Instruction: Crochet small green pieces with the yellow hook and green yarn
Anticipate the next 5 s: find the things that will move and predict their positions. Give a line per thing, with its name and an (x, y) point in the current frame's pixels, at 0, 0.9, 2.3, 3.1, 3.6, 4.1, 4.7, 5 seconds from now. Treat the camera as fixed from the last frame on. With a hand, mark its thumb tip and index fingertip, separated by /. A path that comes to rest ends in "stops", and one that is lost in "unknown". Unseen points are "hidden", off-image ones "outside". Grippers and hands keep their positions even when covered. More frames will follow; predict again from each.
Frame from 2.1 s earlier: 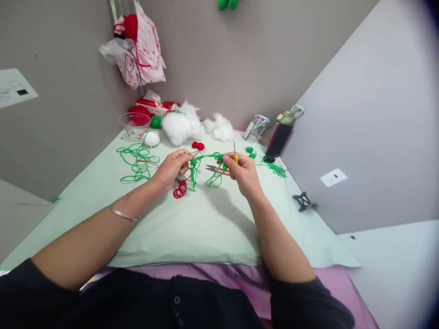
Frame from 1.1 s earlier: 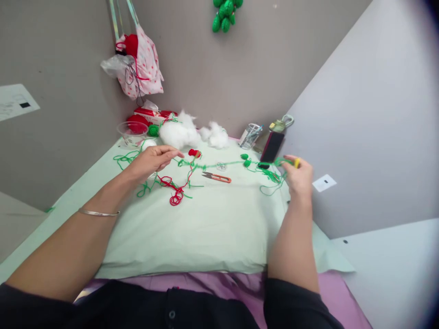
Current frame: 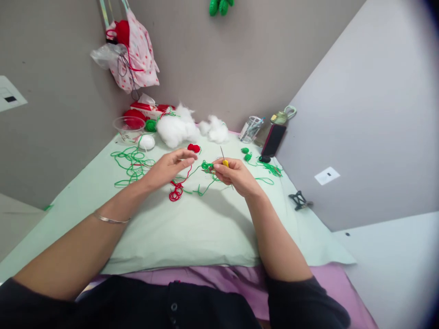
tangled green yarn: (207, 170) (204, 177) (206, 174) (214, 176) (214, 178) (209, 176) stops
left hand: (196, 161)/(197, 159) (202, 162)/(195, 165) (203, 159)/(203, 167) (206, 168)/(201, 175) (190, 146)/(179, 161) (203, 165)/(197, 168) (205, 169)/(196, 165) (194, 148)/(197, 167)
right hand: (212, 165)/(212, 171) (206, 169)/(206, 171) (210, 167)/(214, 169) (211, 165)/(208, 169) (213, 165)/(212, 167) (212, 165)/(208, 167) (218, 164)/(213, 164) (212, 175)/(201, 161)

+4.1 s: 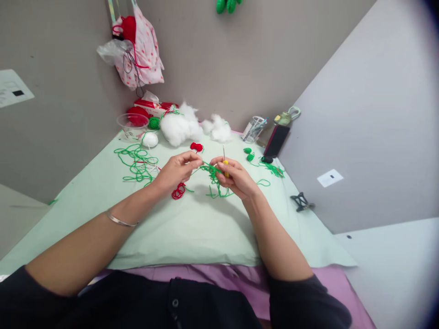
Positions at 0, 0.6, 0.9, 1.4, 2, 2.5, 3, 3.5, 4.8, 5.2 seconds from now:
yellow crochet hook: (226, 164) (233, 162) (228, 167) (221, 171) (224, 167) (252, 165) (282, 160) (282, 161) (232, 169) (222, 168)
tangled green yarn: (213, 175) (213, 174) (211, 172) (201, 177) (199, 177) (218, 173) (244, 160) (244, 161) (211, 175) (208, 175)
left hand: (207, 164)/(201, 167) (209, 168)/(200, 164) (199, 147)/(201, 166) (197, 146)/(198, 174) (203, 155)/(199, 175) (207, 169)/(204, 176) (185, 146)/(184, 153) (163, 127)/(160, 135) (213, 167)/(209, 166) (209, 165)/(204, 168)
right hand: (216, 164)/(212, 166) (223, 164)/(217, 163) (216, 174)/(206, 159) (205, 172)/(202, 174) (206, 171)/(205, 165) (253, 154)/(233, 150) (291, 155)/(267, 159) (287, 165)/(260, 170) (223, 171)/(205, 165) (206, 172)/(209, 171)

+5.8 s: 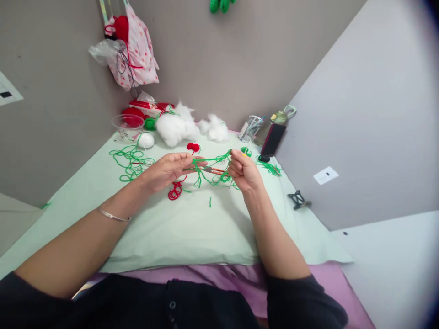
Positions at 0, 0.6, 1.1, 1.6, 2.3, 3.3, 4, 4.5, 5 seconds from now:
yellow crochet hook: (241, 154) (293, 151) (279, 155) (253, 161) (249, 158) (235, 164) (232, 160) (232, 161) (265, 151)
tangled green yarn: (214, 168) (251, 171) (241, 166) (225, 177) (207, 161) (200, 171) (198, 173) (212, 170) (237, 163)
left hand: (196, 158)/(198, 167) (178, 148)/(167, 157) (147, 138)/(138, 141) (213, 188)/(221, 175) (179, 135)/(169, 152) (191, 156)/(189, 160) (201, 161)/(198, 166) (201, 164)/(201, 173) unknown
right hand: (228, 149)/(235, 158) (306, 142)/(285, 158) (264, 152)/(256, 153) (238, 161)/(231, 164) (230, 156)/(232, 160) (216, 168)/(218, 167) (216, 158)/(216, 162) (219, 161)/(215, 164) (258, 144)/(248, 153)

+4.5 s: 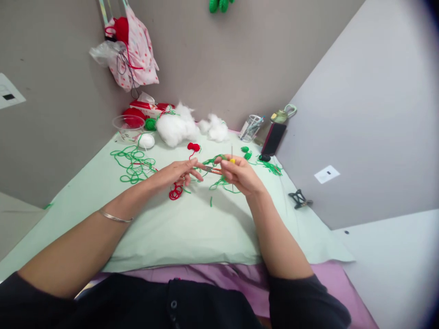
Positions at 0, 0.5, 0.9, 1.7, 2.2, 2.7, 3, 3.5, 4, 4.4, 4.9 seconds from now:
yellow crochet hook: (233, 161) (266, 150) (237, 161) (295, 154) (291, 164) (247, 170) (215, 174) (222, 166) (220, 168) stops
tangled green yarn: (213, 170) (238, 163) (211, 176) (224, 151) (225, 166) (200, 185) (205, 179) (203, 169) (201, 169) stops
tangled red yarn: (176, 191) (176, 191) (176, 191) (176, 191) (168, 184) (157, 174) stops
right hand: (220, 161)/(215, 163) (259, 143)/(249, 152) (226, 157)/(222, 167) (282, 147)/(281, 154) (278, 163)/(280, 165) (198, 187)/(195, 182) (203, 177)/(202, 180) (207, 168)/(209, 170) (206, 170)/(208, 172) (207, 168)/(209, 171) (206, 169)/(207, 175)

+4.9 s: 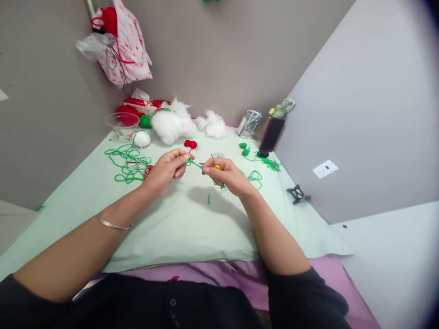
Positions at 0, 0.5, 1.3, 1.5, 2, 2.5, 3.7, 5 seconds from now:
yellow crochet hook: (217, 167) (216, 167) (222, 161) (226, 159) (221, 161) (223, 162) (221, 165) (228, 168)
left hand: (194, 155)/(192, 161) (202, 160)/(198, 168) (203, 165)/(199, 169) (195, 158)/(194, 163) (178, 148)/(179, 152) (177, 148)/(179, 153) (183, 152)/(182, 157) (174, 132)/(180, 155)
right hand: (202, 167)/(203, 173) (197, 169)/(200, 172) (207, 160)/(210, 163) (211, 156)/(213, 160) (207, 164)/(208, 164) (208, 162)/(209, 166) (202, 166)/(202, 168) (209, 170)/(204, 170)

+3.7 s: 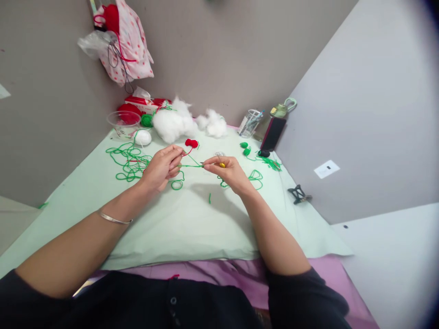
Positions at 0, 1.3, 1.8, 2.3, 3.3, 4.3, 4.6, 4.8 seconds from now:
yellow crochet hook: (222, 164) (229, 167) (230, 171) (234, 163) (246, 156) (230, 162) (222, 166) (223, 165)
tangled green yarn: (197, 164) (196, 164) (193, 163) (194, 168) (207, 152) (209, 172) stops
left hand: (184, 151)/(182, 156) (175, 131)/(181, 154) (134, 112)/(167, 138) unknown
right hand: (203, 165)/(203, 167) (210, 169)/(205, 169) (214, 179)/(206, 172) (220, 165)/(220, 172) (231, 158)/(233, 163) (215, 164)/(212, 161) (207, 171)/(208, 174) (208, 170)/(209, 173)

